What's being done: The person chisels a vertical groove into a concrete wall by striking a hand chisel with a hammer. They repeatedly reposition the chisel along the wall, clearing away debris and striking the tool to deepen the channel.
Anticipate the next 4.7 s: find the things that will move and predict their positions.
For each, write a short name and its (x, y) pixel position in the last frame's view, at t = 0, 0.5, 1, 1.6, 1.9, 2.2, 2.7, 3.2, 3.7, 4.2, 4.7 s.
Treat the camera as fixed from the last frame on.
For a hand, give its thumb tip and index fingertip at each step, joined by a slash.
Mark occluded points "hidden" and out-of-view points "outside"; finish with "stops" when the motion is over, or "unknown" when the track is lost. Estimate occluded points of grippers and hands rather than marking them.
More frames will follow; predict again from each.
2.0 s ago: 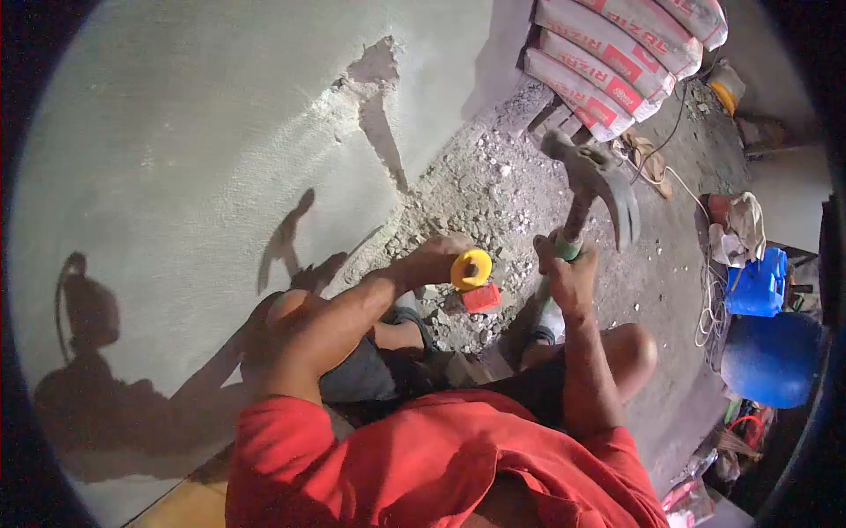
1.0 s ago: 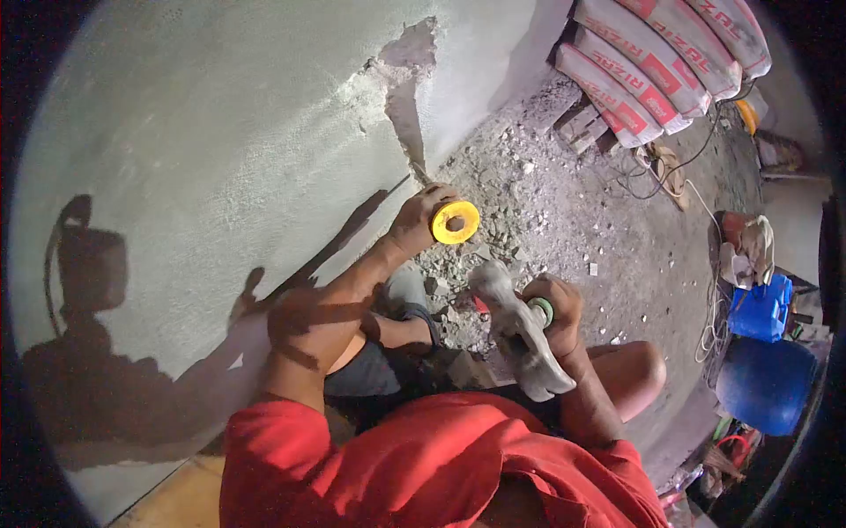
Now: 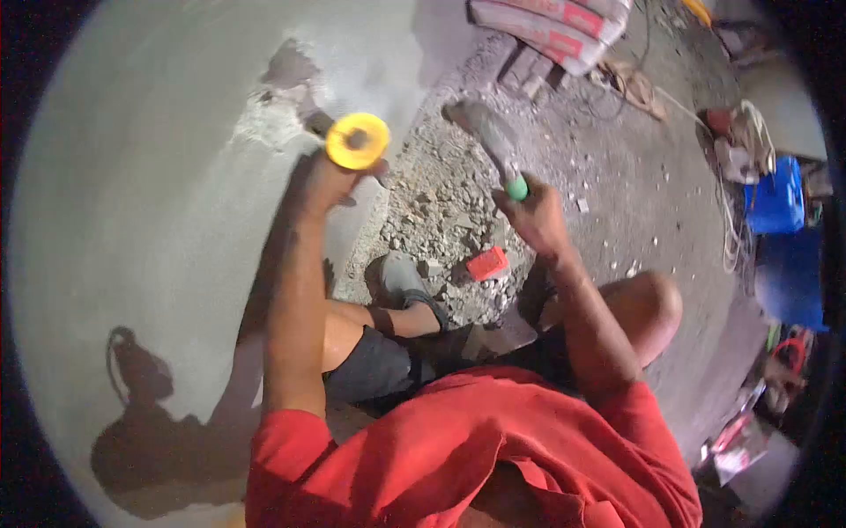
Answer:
claw hammer with green handle: (508, 169) (515, 138) (489, 175) (486, 175) (602, 119) (565, 147) (513, 245) (472, 296) (434, 241) (434, 213) (455, 189)
chisel with yellow hand guard: (354, 143) (391, 119) (413, 146) (407, 158) (411, 121) (437, 202) (396, 211) (385, 215) (387, 204) (378, 185) (383, 183)
left hand: (384, 162)/(379, 144) (402, 139)/(405, 120) (422, 156)/(419, 141) (417, 162)/(415, 146) (428, 139)/(427, 126) (438, 203)/(442, 193) (402, 209)/(405, 197) (387, 211)/(393, 199) (389, 203)/(391, 187) (385, 199)/(379, 165) (386, 186)/(385, 172)
right hand: (499, 194)/(508, 188) (508, 163)/(514, 161) (481, 186)/(488, 184) (486, 191)/(493, 193) (567, 120)/(565, 130) (539, 163)/(542, 171) (477, 245)/(484, 233) (455, 277)/(460, 254) (452, 258)/(457, 239) (452, 245)/(460, 223) (453, 208)/(455, 195)

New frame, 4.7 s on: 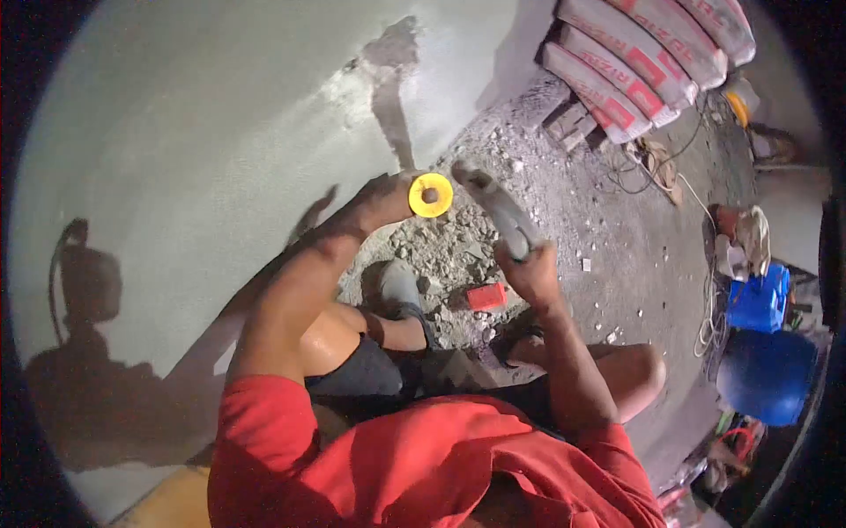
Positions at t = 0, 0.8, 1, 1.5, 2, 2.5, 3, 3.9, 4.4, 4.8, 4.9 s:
claw hammer with green handle: (508, 227) (571, 237) (579, 244) (585, 268) (563, 294) (500, 250) (511, 246) (514, 236) (505, 227) (565, 218) (495, 224)
chisel with yellow hand guard: (427, 194) (461, 207) (463, 218) (456, 212) (458, 201) (456, 203) (453, 198) (453, 187) (450, 173) (438, 170) (434, 168)
left hand: (431, 199)/(431, 184) (466, 208)/(475, 196) (464, 221)/(476, 206) (462, 212)/(464, 200) (463, 207)/(470, 188) (461, 209)/(465, 189) (463, 204)/(463, 182) (464, 184)/(459, 166) (458, 171)/(448, 160) (444, 177)/(439, 163) (440, 165)/(440, 157)
right hand: (501, 244)/(505, 233) (546, 253)/(549, 260) (553, 264)/(556, 268) (544, 272)/(550, 274) (515, 274)/(519, 271) (494, 263)/(498, 262) (500, 258)/(505, 260) (505, 248)/(512, 248) (501, 244)/(507, 240) (531, 218)/(536, 221) (498, 238)/(502, 234)

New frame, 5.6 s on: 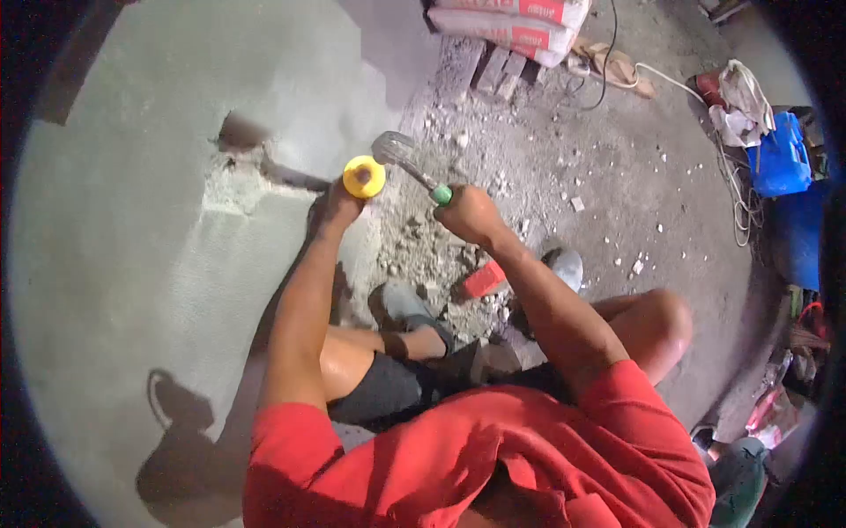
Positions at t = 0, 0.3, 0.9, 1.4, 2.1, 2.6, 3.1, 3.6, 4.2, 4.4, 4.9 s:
claw hammer with green handle: (427, 181) (448, 93) (431, 96) (495, 164) (494, 167) (509, 125) (565, 111) (557, 98) (432, 184) (479, 138) (418, 187)
chisel with yellow hand guard: (361, 178) (357, 182) (354, 181) (356, 161) (358, 139) (381, 153) (399, 162) (372, 157) (363, 161) (351, 178) (348, 169)
left hand: (368, 176)/(362, 167) (370, 185)/(361, 173) (370, 188)/(362, 172) (359, 164)/(358, 148) (387, 151)/(374, 139) (403, 167)/(394, 150) (414, 177)/(408, 158) (396, 171)/(386, 156) (385, 178)/(377, 160) (365, 180)/(357, 164) (361, 175)/(358, 154)
right hand: (437, 202)/(445, 195) (403, 152)/(420, 136) (394, 150)/(407, 138) (477, 179)/(489, 187) (482, 181)/(491, 192) (484, 148)/(492, 152) (522, 125)/(525, 138) (510, 112)/(510, 124) (447, 188)/(455, 189) (471, 162)/(477, 160) (432, 209)/(441, 199)

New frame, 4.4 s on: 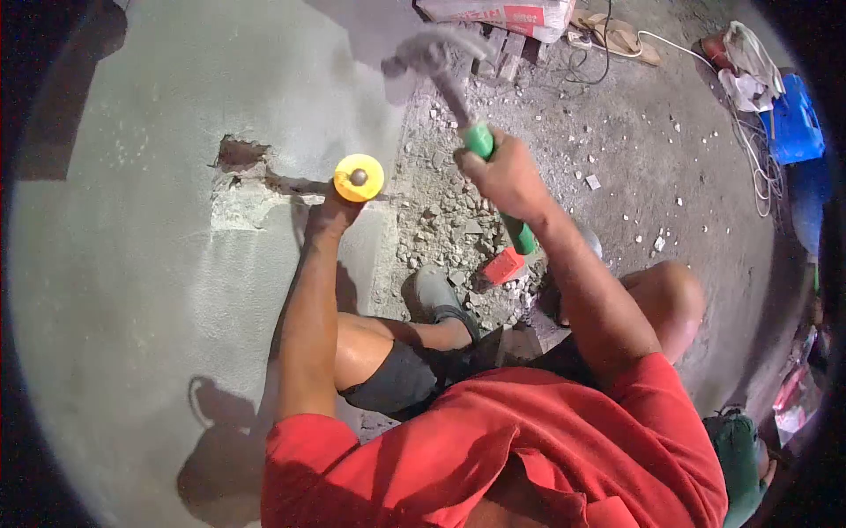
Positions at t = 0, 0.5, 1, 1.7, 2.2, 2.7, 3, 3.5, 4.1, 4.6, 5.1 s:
claw hammer with green handle: (471, 129) (420, 183) (429, 172) (440, 83) (449, 106) (438, 123) (415, 136) (478, 155) (477, 163) (411, 138) (426, 60)
chisel with yellow hand guard: (357, 180) (352, 171) (358, 172) (354, 172) (352, 174) (352, 174) (350, 175) (359, 171) (319, 180) (330, 187) (341, 180)
left hand: (371, 180)/(361, 165) (365, 176)/(360, 156) (377, 175)/(365, 161) (375, 182)/(368, 169) (375, 180)/(364, 166) (370, 174)/(364, 165) (373, 181)/(362, 168) (381, 179)/(373, 162) (352, 181)/(340, 178) (356, 186)/(343, 183) (366, 180)/(351, 172)
right hand: (464, 155)/(472, 151) (435, 204)/(444, 193) (441, 195)/(448, 181) (427, 118)/(445, 110) (446, 134)/(457, 126) (445, 150)/(457, 141) (405, 165)/(415, 155) (464, 181)/(477, 189) (467, 192)/(480, 193) (410, 181)/(425, 170) (388, 115)/(408, 102)

